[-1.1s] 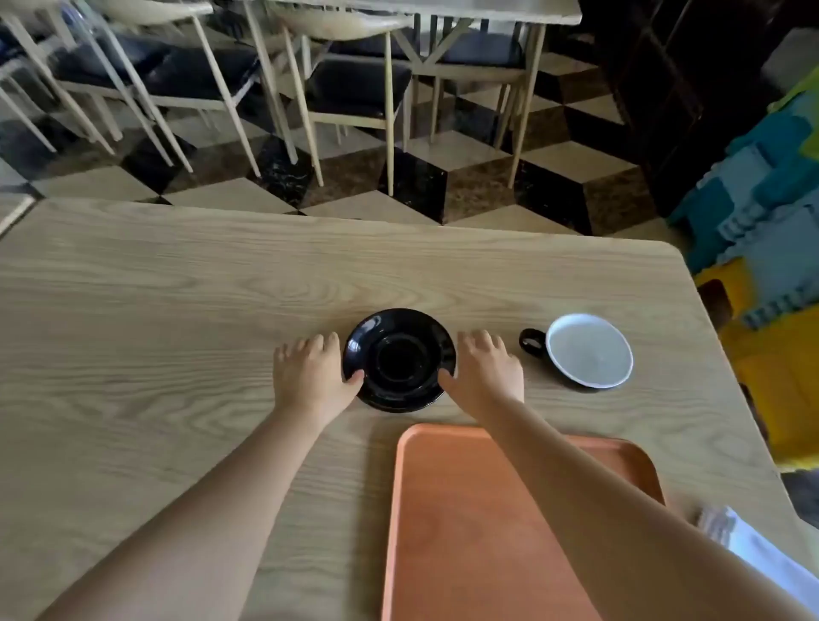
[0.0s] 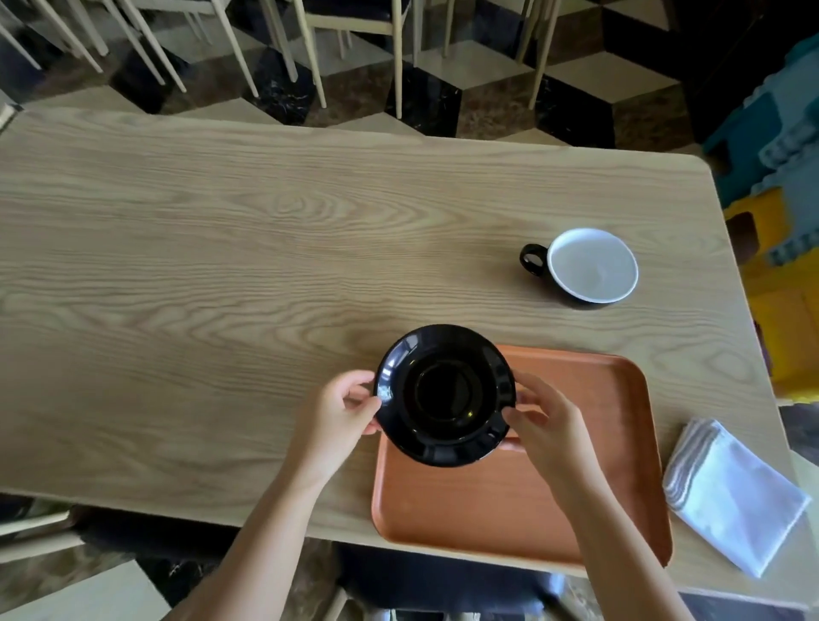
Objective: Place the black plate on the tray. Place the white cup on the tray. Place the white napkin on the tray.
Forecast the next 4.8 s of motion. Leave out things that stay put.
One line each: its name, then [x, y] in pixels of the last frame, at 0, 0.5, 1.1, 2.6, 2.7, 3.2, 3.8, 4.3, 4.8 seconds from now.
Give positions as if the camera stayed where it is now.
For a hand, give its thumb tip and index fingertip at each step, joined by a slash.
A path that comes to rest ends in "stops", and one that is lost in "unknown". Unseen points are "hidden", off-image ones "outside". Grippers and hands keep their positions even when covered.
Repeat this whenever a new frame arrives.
white cup with black exterior: [591, 268] [591, 268] [591, 268] [622, 375] [620, 384] [613, 379] stops
folded white napkin: [735, 494] [735, 494] [735, 494] [735, 494] [735, 494] [735, 494] [735, 494] [743, 503] [759, 520]
left hand: [375, 399]/[377, 375] [384, 406]/[387, 386] [413, 367]/[414, 361] [584, 419]/[565, 388] [583, 427]/[563, 397] [581, 412]/[563, 383] [684, 519]/[685, 473] [711, 497]/[733, 433] [714, 497]/[703, 431]
right hand: [507, 413]/[499, 374] [517, 419]/[501, 384] [557, 394]/[554, 370] [639, 424]/[656, 361] [637, 435]/[655, 367] [639, 428]/[638, 373] [731, 498]/[757, 458] [757, 528]/[813, 487] [809, 535]/[775, 533]

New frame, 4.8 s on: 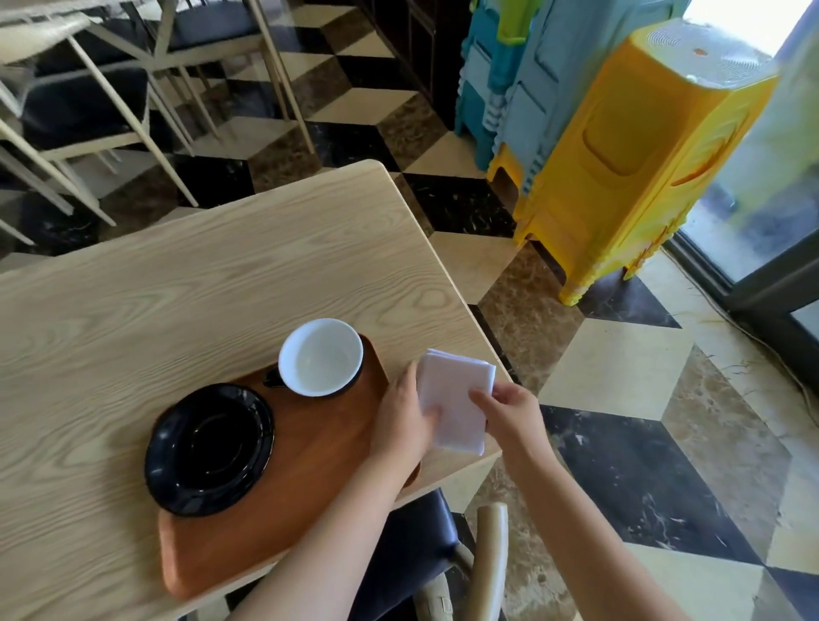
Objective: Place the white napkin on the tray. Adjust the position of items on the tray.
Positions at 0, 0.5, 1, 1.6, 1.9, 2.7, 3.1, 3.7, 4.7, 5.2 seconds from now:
black plate: [210, 448] [210, 448] [210, 448] [210, 448] [210, 448] [212, 455] [209, 473] [202, 477] stops
white cup with black exterior: [321, 359] [321, 359] [321, 359] [321, 359] [321, 359] [321, 359] [321, 359] [321, 359] [300, 379] [302, 379]
folded white napkin: [454, 401] [416, 416] [353, 450] [352, 456] [350, 459] stops
left hand: [433, 401]/[414, 357] [379, 429]/[384, 417] [334, 498]/[324, 443] [344, 512]/[334, 473] [344, 525]/[329, 477] [176, 570]/[177, 522] [172, 594]/[172, 536] [207, 437]/[205, 414] [260, 391]/[258, 372] [321, 491]/[330, 461]
right hand: [472, 394]/[466, 404] [447, 395]/[436, 388] [382, 444]/[358, 411] [379, 476]/[370, 438] [370, 474]/[368, 445] [279, 506]/[273, 466] [270, 528]/[273, 482] [319, 387]/[327, 359] [339, 370]/[321, 350] [381, 456]/[374, 418]

